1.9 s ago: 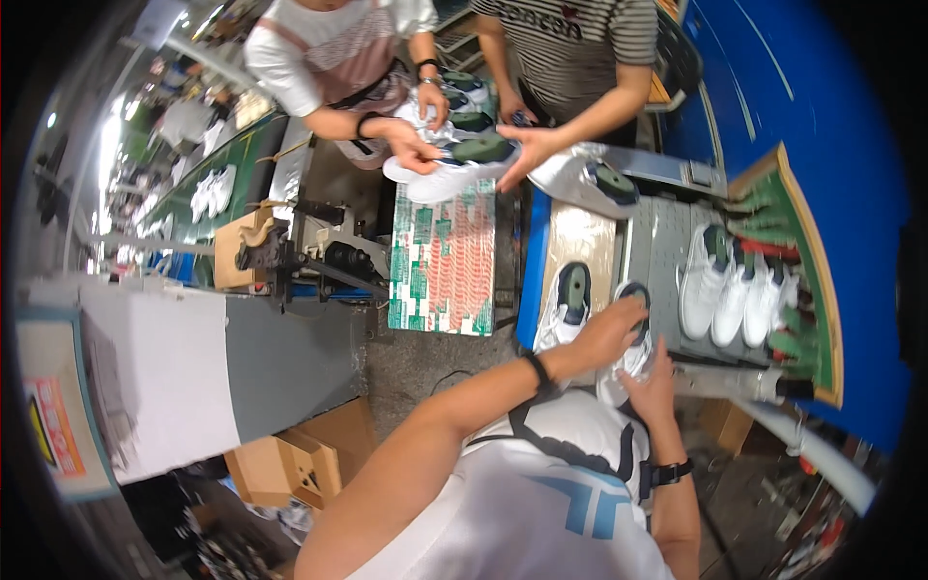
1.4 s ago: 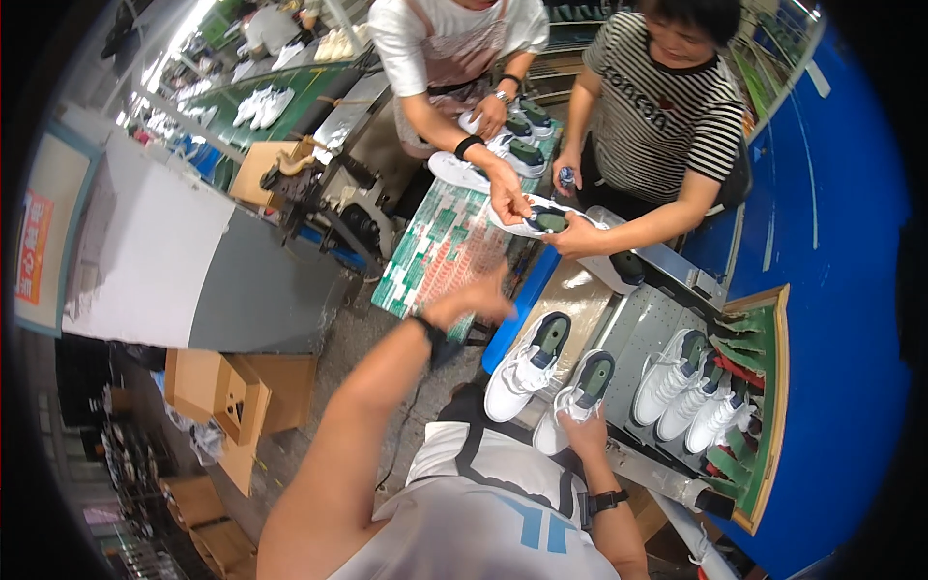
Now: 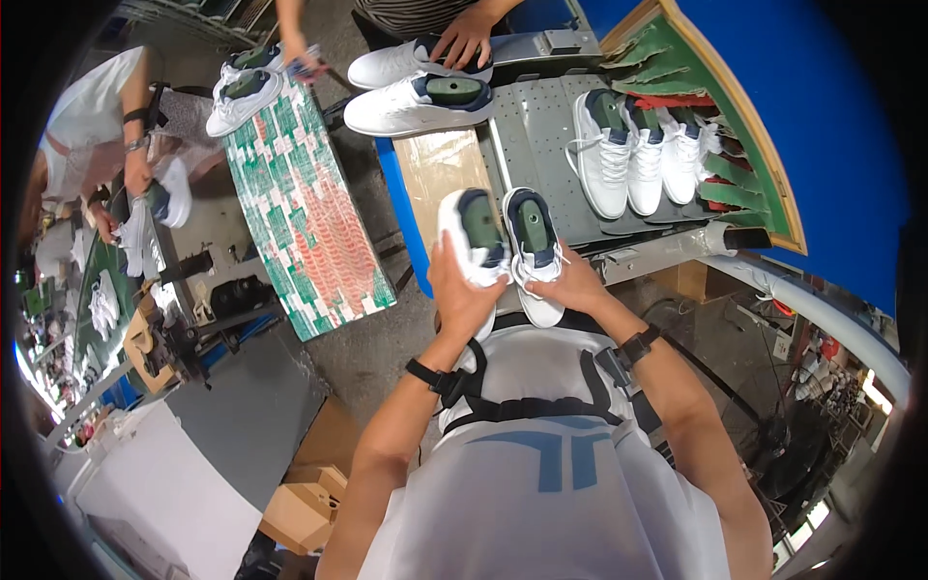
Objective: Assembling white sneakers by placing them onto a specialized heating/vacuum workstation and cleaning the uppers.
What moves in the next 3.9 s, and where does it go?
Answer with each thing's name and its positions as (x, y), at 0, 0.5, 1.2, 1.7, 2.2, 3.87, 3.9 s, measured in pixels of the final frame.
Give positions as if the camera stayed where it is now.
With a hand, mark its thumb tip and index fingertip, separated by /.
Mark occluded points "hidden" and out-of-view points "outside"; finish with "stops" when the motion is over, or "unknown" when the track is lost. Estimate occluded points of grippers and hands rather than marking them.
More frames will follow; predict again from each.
white sneaker with green last: (473, 255) (489, 256) (300, 247) (279, 186) stops
white sneaker with green last: (535, 255) (544, 258) (332, 281) (297, 220) (291, 214) stops
white sneaker with green last: (602, 152) (602, 152) (602, 152) (602, 152) (602, 152) (457, 272) (457, 272)
white sneaker with green last: (644, 161) (644, 161) (644, 161) (644, 161) (644, 161) (530, 256) (530, 256)
small white-wrapped hand tool: hidden hidden (345, 315) (351, 292) hidden hidden hidden
left hand: (503, 279)/(444, 231) (523, 272)/(461, 226) (307, 271)/(312, 216) (282, 195)/(274, 165) (508, 252)/(518, 232) (474, 290)/(436, 258) (470, 291)/(441, 263)
right hand: (530, 288)/(548, 241) (541, 286)/(543, 253) (327, 285)/(330, 284) (329, 269)/(328, 274) (624, 196)/(656, 194) (527, 274)/(557, 255) (529, 276)/(558, 255)

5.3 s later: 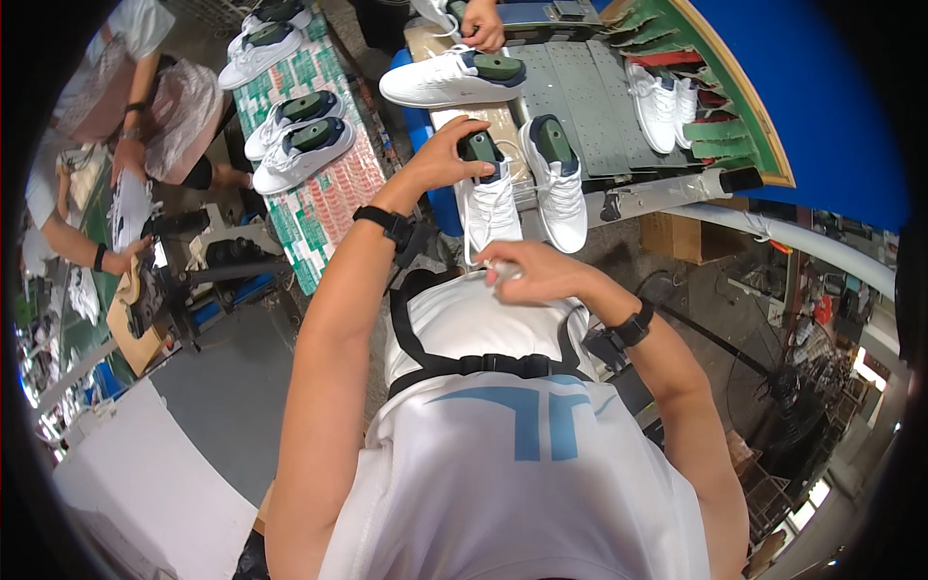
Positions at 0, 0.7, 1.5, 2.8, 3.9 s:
small white-wrapped hand tool: (503, 270) (523, 253) (535, 220) (505, 242) (535, 236)
right hand: (495, 282)/(484, 258) (515, 259)/(521, 216) (529, 235)/(531, 197) (504, 261)/(498, 219) (527, 247)/(528, 210)

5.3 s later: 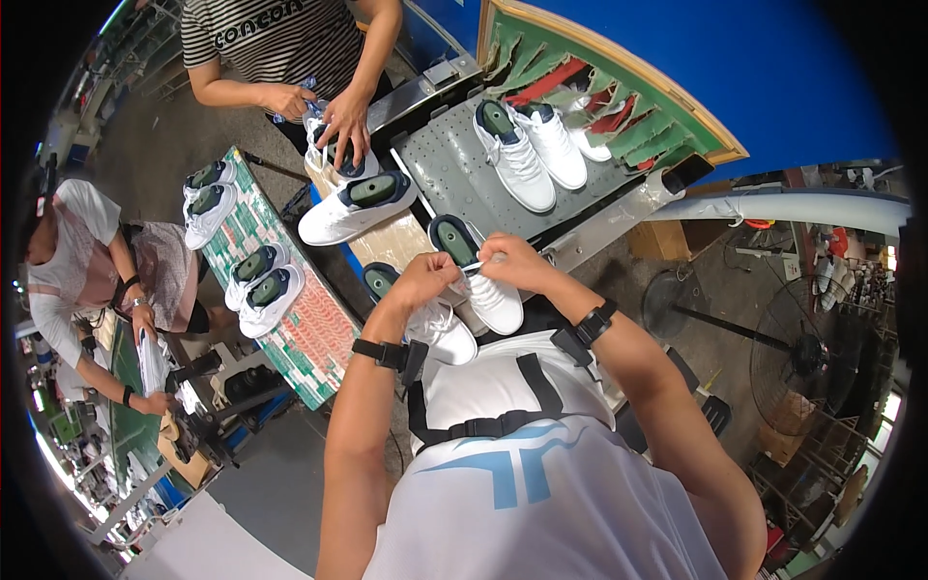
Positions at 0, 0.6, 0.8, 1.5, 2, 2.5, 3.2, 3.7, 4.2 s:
white sneaker with green last: (477, 273) (480, 268) (481, 267) (479, 272) (477, 278) (484, 276) (483, 281) (490, 284) (490, 286)
small white-wrapped hand tool: hidden (526, 274) (592, 222) (539, 274) (493, 318) (500, 370) (511, 306) (582, 286) hidden
left hand: (459, 272)/(453, 280) (442, 273)/(445, 287) (386, 231)/(380, 228) (485, 266)/(456, 212) (480, 270)/(453, 212) (483, 257)/(456, 204) (483, 268)/(450, 211) stops
right hand: (483, 273)/(484, 266) (525, 243)/(514, 248) (605, 194)/(593, 194) (497, 324)/(478, 285) (493, 322)/(482, 286) (497, 384)/(472, 354) (504, 314)/(502, 273) (540, 314)/(546, 291) (497, 274)/(501, 264)

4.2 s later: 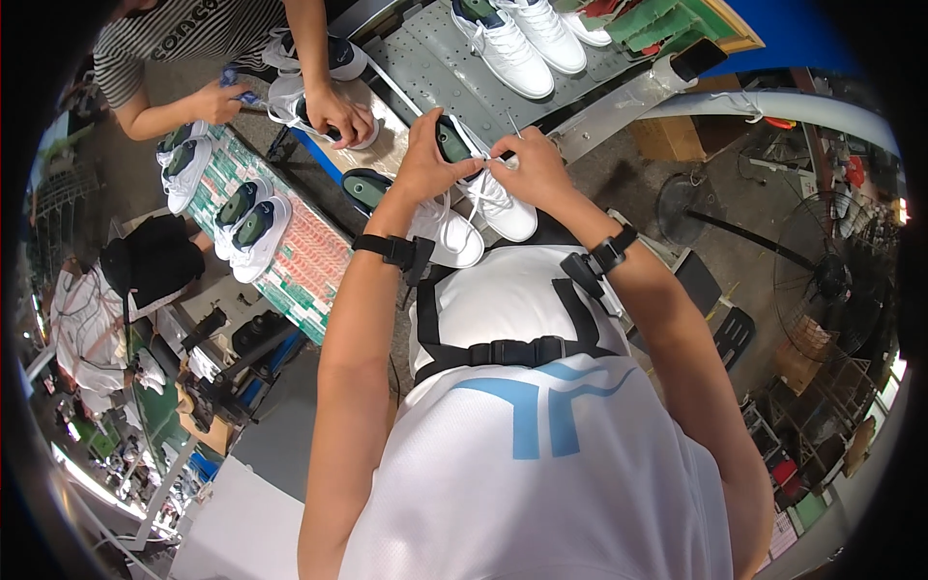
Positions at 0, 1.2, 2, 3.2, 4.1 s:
small white-wrapped hand tool: hidden (521, 208) (521, 202) (494, 225) (524, 252)
right hand: (496, 167)/(499, 155) (513, 218)/(508, 171) (513, 215)/(507, 172) (497, 242)/(484, 201) (517, 257)/(503, 213)

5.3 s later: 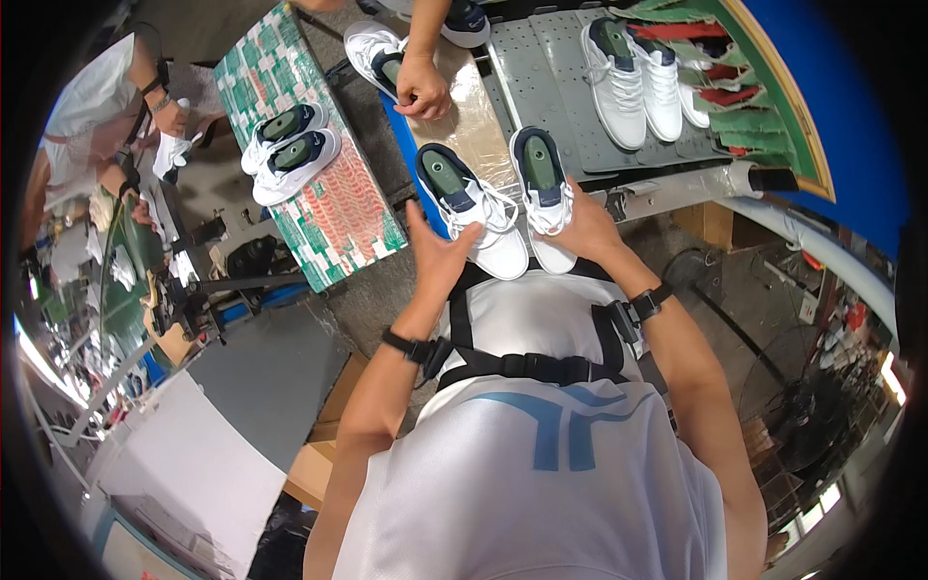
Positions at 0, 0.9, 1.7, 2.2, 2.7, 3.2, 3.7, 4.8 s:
white sneaker with green last: (473, 212) (394, 225) (311, 206) stops
white sneaker with green last: (544, 199) (458, 226) (336, 240) stops
white sneaker with green last: (615, 83) (615, 83) (615, 83) (616, 73) (610, 90) (457, 192) stops
white sneaker with green last: (658, 88) (658, 88) (658, 88) (652, 76) (650, 89) (543, 177) (532, 180) (532, 180)
small white-wrapped hand tool: hidden (491, 272) (485, 250) hidden hidden hidden (589, 244) (487, 257)
left hand: (476, 221)/(418, 194) (401, 236)/(372, 175) (339, 217)/(325, 194) (630, 108)/(577, 70) (609, 93)/(595, 83) (480, 203)/(427, 173) (367, 172)/(382, 161) (475, 170)/(454, 113)
right hand: (536, 235)/(564, 177) (451, 253)/(455, 219) (460, 217)/(442, 241) (637, 94)/(668, 79) (652, 87)/(655, 84) (540, 195)/(570, 175) (576, 211)/(568, 194) (476, 271)/(474, 239)

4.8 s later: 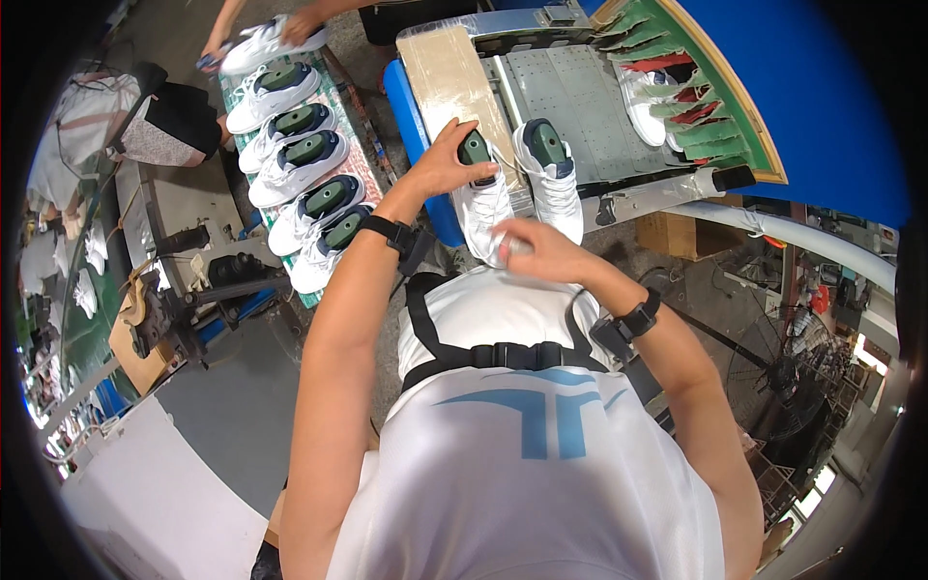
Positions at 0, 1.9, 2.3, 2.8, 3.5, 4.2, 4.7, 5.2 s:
small white-wrapped hand tool: (513, 248) (559, 259) (519, 220) (515, 238) (519, 248) (523, 259) (573, 219) hidden
left hand: (496, 173)/(474, 123) (494, 172)/(475, 125) (492, 170)/(470, 124) (491, 170)/(472, 124) (494, 170)/(474, 122) (485, 169)/(469, 126) (509, 188)/(508, 158) (541, 143)/(531, 162)
right hand: (506, 260)/(498, 234) (544, 272)/(530, 231) (513, 225)/(512, 185) (527, 249)/(524, 210) (502, 245)/(491, 202) (519, 264)/(516, 217) (561, 229)/(563, 191) (568, 229)/(562, 181)

